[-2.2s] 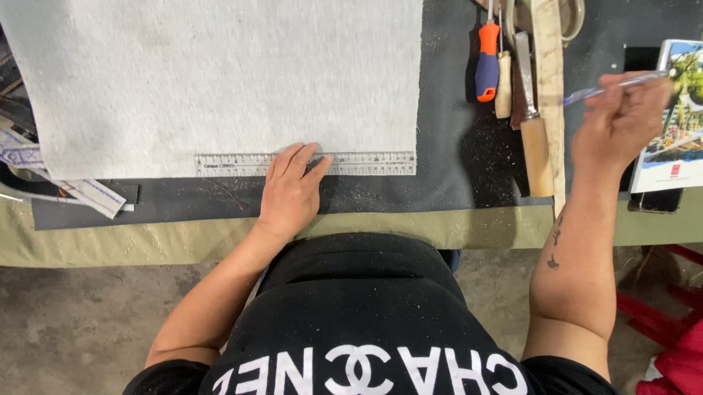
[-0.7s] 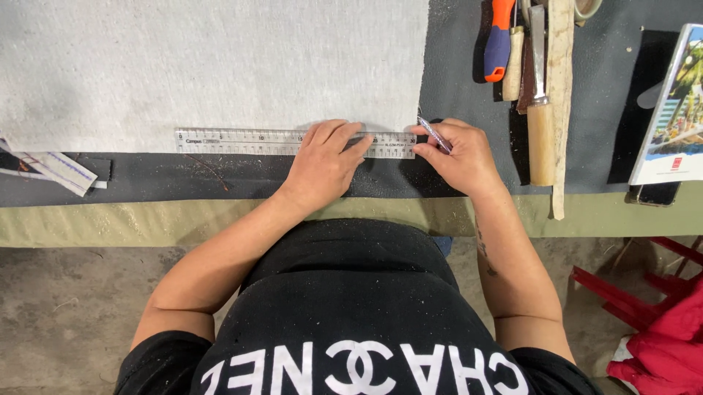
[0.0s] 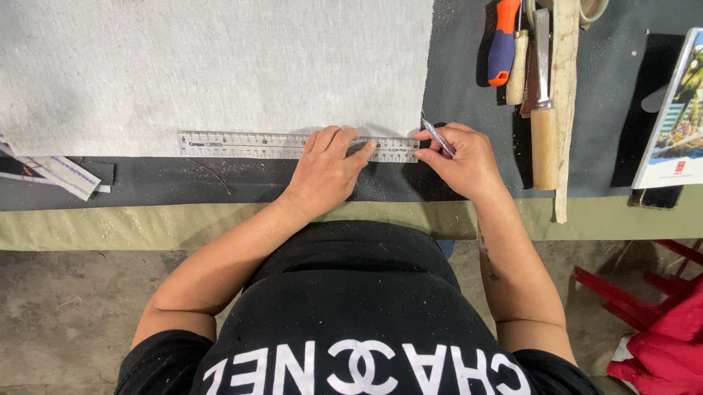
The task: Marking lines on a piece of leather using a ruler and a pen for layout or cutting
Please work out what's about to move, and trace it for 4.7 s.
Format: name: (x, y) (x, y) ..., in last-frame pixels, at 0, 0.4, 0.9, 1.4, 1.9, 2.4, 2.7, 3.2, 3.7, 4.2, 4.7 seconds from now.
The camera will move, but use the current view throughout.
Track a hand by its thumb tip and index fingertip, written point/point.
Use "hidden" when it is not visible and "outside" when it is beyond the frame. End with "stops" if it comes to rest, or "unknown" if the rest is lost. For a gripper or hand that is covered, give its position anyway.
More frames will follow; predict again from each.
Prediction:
left hand: (365, 159)/(370, 147) (359, 158)/(367, 152) (365, 172)/(376, 159) (391, 196)/(394, 155) (393, 196)/(400, 157) (392, 197)/(400, 158) (346, 168)/(350, 140) (283, 157)/(287, 142) (286, 165)/(283, 139) (301, 168)/(289, 136) (284, 165)/(291, 136)

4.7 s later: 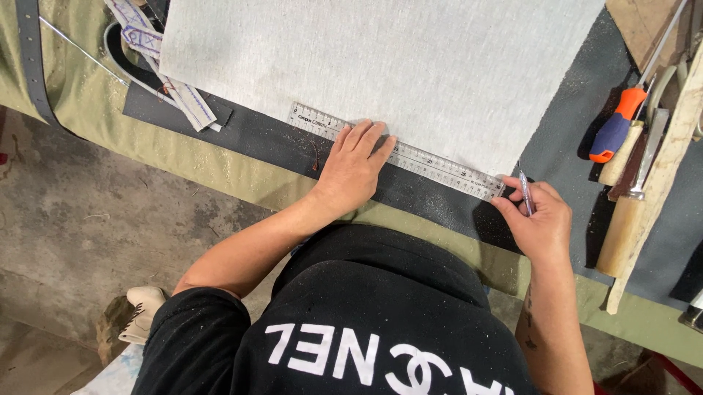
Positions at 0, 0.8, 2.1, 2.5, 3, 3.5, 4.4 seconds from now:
left hand: (373, 163)/(391, 140) (411, 173)/(429, 163) (445, 195)/(469, 185) stops

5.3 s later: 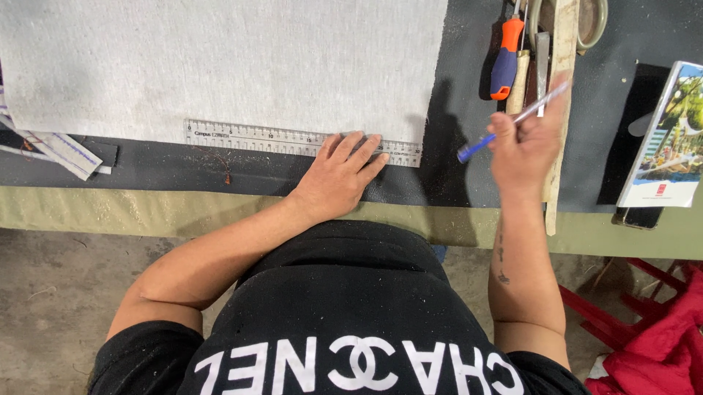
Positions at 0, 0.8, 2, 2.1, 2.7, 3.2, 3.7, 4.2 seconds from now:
blue and clear pen: (514, 121) (426, 106) (419, 126) (436, 127) (411, 127) (441, 130) (461, 132) (410, 174)
right hand: (498, 107)/(555, 81) (404, 118)/(400, 121) (401, 130)/(400, 134) (415, 133)/(418, 134) (389, 131)/(386, 135) (415, 136)/(415, 139) (428, 133)/(429, 132) (393, 171)/(392, 166)

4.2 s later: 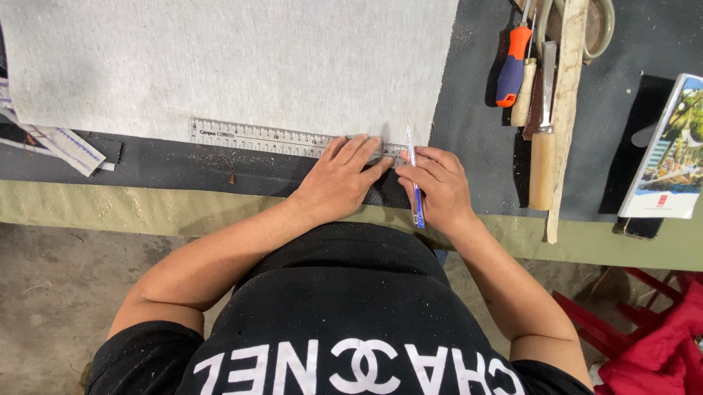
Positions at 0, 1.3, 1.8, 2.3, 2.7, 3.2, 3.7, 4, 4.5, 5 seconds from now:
blue and clear pen: (415, 179) (435, 171) (399, 124) (389, 126) (380, 133) (403, 134) (405, 138) (416, 142) (377, 135) (409, 139)
left hand: (372, 177)/(389, 161) (363, 193)/(358, 158) stops
right hand: (398, 175)/(397, 170) (417, 165)/(413, 161) (369, 127)/(374, 125) (364, 126)/(366, 128) (355, 132)/(359, 136) (377, 135)/(379, 138) (380, 136)/(382, 140) (392, 139)/(395, 146) (353, 137)/(353, 137) (388, 138)/(387, 142)

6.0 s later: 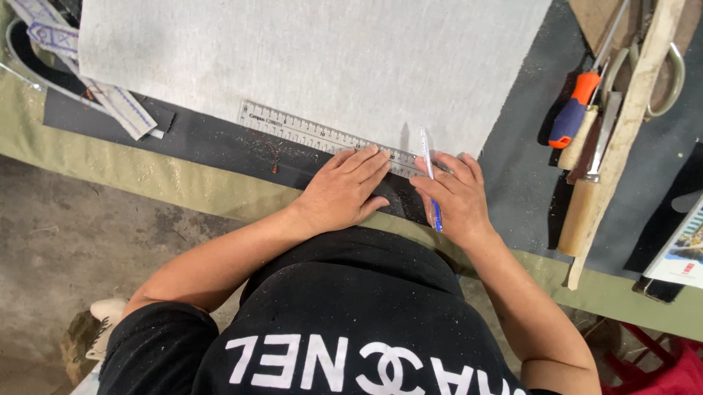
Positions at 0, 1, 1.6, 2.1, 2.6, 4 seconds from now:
blue and clear pen: (432, 180) (490, 188) stops
right hand: (417, 185)/(412, 181) (449, 196)/(470, 184) stops

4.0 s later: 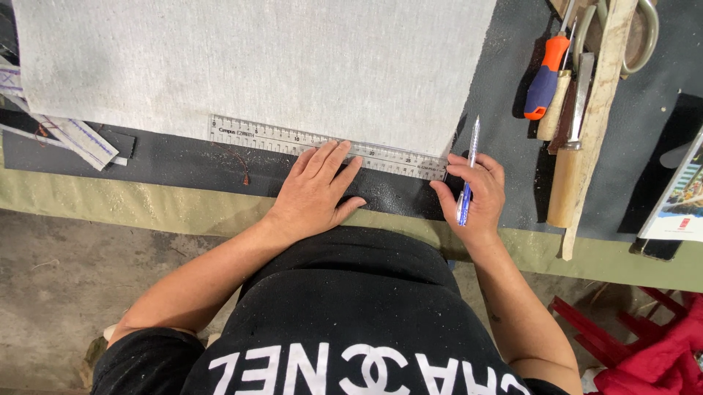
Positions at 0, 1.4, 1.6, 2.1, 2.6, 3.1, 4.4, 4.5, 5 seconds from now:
blue and clear pen: (470, 171) (470, 172) (470, 171) (470, 172) (470, 172) (470, 171) (432, 139) (440, 152) (428, 168)
right hand: (431, 180)/(448, 171) (432, 180)/(449, 171) (431, 180)/(448, 171) (431, 179)/(449, 171) (431, 179)/(449, 171) (431, 182)/(449, 170) (436, 126)/(421, 126) (456, 142)/(431, 128) (398, 186)/(407, 165)

